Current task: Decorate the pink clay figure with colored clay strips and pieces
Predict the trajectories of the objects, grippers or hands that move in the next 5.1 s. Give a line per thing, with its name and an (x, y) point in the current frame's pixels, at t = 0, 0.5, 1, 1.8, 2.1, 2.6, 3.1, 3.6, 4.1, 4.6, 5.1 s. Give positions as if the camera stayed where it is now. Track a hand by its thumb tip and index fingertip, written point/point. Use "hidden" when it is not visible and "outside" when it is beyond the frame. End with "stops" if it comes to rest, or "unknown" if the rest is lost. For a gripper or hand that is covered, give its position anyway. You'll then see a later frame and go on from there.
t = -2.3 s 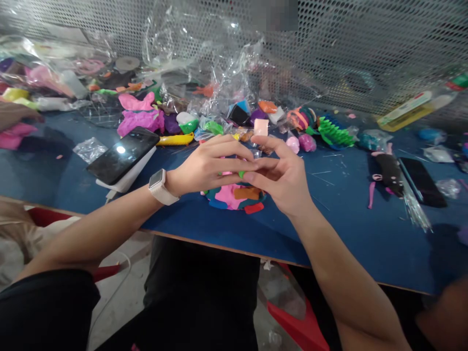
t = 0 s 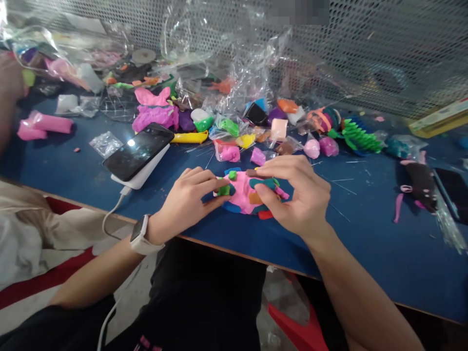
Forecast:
pink clay figure with colored patches: (246, 193) (248, 193) (246, 192) (245, 193) (243, 192) (241, 191) (229, 205) (253, 144) (264, 174) (259, 189) (257, 200)
green clay piece: (224, 190) (228, 192) (229, 192) hidden hidden (218, 187) (202, 213) (231, 180) (267, 209) (256, 216) (253, 225)
left hand: (231, 196)/(229, 187) (234, 199)/(231, 190) (234, 204)/(233, 188) (230, 230)/(237, 191) (229, 237)/(236, 194) (221, 214)/(218, 169) (215, 173)/(222, 189) (234, 136)/(243, 140) (229, 138)/(223, 161) (237, 124)/(237, 125) (240, 140)/(235, 142)
right hand: (254, 183)/(253, 177) (255, 182)/(252, 178) (253, 183)/(249, 179) (241, 199)/(240, 173) (239, 215)/(231, 171) (243, 210)/(236, 171) (237, 225)/(220, 192) (286, 155)/(269, 133) (277, 151)/(273, 145) (263, 169)/(266, 158) (267, 163)/(269, 172)

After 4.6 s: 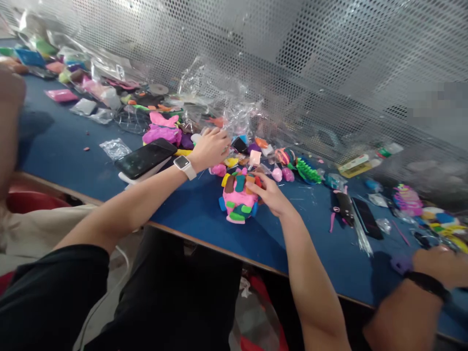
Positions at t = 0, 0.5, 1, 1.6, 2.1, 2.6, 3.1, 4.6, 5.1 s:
left hand: (228, 149)/(227, 150) (228, 161)/(224, 162) (218, 148)/(221, 144) (213, 135)/(217, 134) (228, 152)/(232, 137) (234, 172)/(240, 166) (223, 162)/(231, 159) (232, 154)/(231, 149) (233, 145)/(234, 146)
right hand: (243, 182)/(246, 176) (246, 178)/(247, 187) (251, 171)/(251, 186) (250, 172)/(249, 182) (251, 173)/(253, 171) (255, 163)/(258, 154) (254, 159)/(252, 154) (240, 148)/(239, 146) (237, 146)/(239, 153)

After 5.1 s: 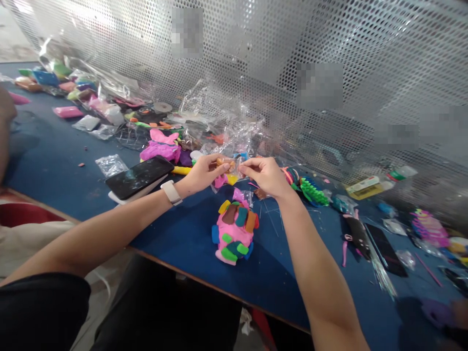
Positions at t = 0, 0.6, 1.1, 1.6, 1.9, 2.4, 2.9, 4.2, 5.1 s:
left hand: (231, 165)/(232, 165) (233, 179)/(222, 177) (227, 178)/(223, 182) (228, 178)/(223, 185) (222, 173)/(219, 179) (221, 169)/(221, 175) (223, 152)/(219, 150) (226, 155)/(222, 172) (223, 154)/(222, 164)
right hand: (234, 166)/(237, 173) (220, 169)/(226, 174) (218, 174)/(228, 179) (222, 175)/(230, 180) (229, 174)/(236, 178) (230, 168)/(221, 167) (236, 159)/(229, 161) (226, 166)/(227, 163) (219, 171)/(223, 162)

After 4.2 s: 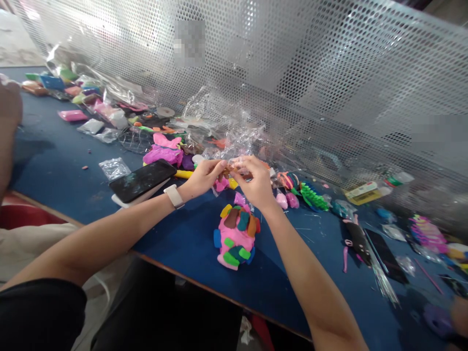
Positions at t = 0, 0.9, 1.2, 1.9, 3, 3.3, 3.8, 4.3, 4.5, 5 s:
small clear bag of orange-brown clay: (229, 168) (227, 168) (226, 169) (223, 170) (227, 165) (227, 167) (229, 166) (225, 167) (237, 179) (238, 186)
left hand: (229, 160)/(224, 177) (225, 159)/(224, 169) (226, 162)/(228, 169) (224, 161)/(224, 169) (224, 153)/(211, 169) (226, 155)/(213, 171) (227, 154)/(215, 171) (223, 154)/(227, 161) (231, 183)/(239, 166) (237, 192)/(246, 178)
right hand: (228, 171)/(229, 168) (222, 176)/(225, 167) (219, 174)/(224, 168) (222, 173)/(225, 178) (242, 170)/(237, 166) (237, 168)/(247, 176) (246, 160)/(246, 168) (241, 168)/(244, 159) (247, 159)/(245, 148) (253, 154)/(232, 147)

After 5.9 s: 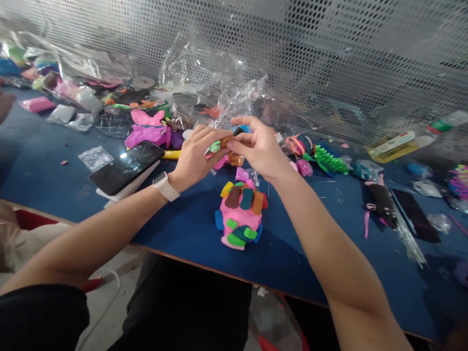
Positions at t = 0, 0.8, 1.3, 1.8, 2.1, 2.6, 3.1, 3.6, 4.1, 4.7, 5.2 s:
small orange-brown clay piece: (225, 141) (226, 142) (230, 148) (228, 143) (226, 147) (226, 148) (219, 146) (224, 153) (225, 156) hidden hidden
left hand: (231, 148)/(233, 136) (234, 158)/(239, 149) (236, 154)/(230, 145) (233, 149)/(231, 137) (230, 148)/(226, 145) (230, 150)/(228, 143) (232, 152)/(226, 145) (236, 161)/(230, 149) (237, 167)/(238, 151) (234, 166)/(241, 157) (233, 163)/(239, 161)
right hand: (222, 140)/(230, 124) (217, 154)/(223, 139) (228, 148)/(235, 132) (226, 141)/(229, 142) (219, 151)/(222, 148) (217, 151)/(218, 148) (214, 147)/(216, 148) (217, 157)/(214, 152) (219, 162)/(218, 157) (218, 165)/(217, 158) (216, 168)/(216, 162)

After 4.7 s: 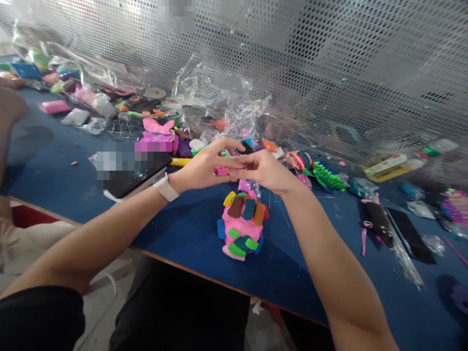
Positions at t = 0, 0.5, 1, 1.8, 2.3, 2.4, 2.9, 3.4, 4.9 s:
left hand: (238, 177)/(244, 169) (237, 174)/(242, 173) (233, 163)/(233, 167) (239, 173)/(236, 167) (240, 169)/(239, 160) (240, 175)/(241, 162) (237, 167)/(241, 165) (238, 170)/(234, 167) (237, 176)/(241, 160)
right hand: (223, 176)/(221, 169) (221, 178)/(220, 172) (219, 168)/(219, 168) (223, 172)/(221, 170) (225, 162)/(225, 165) stops

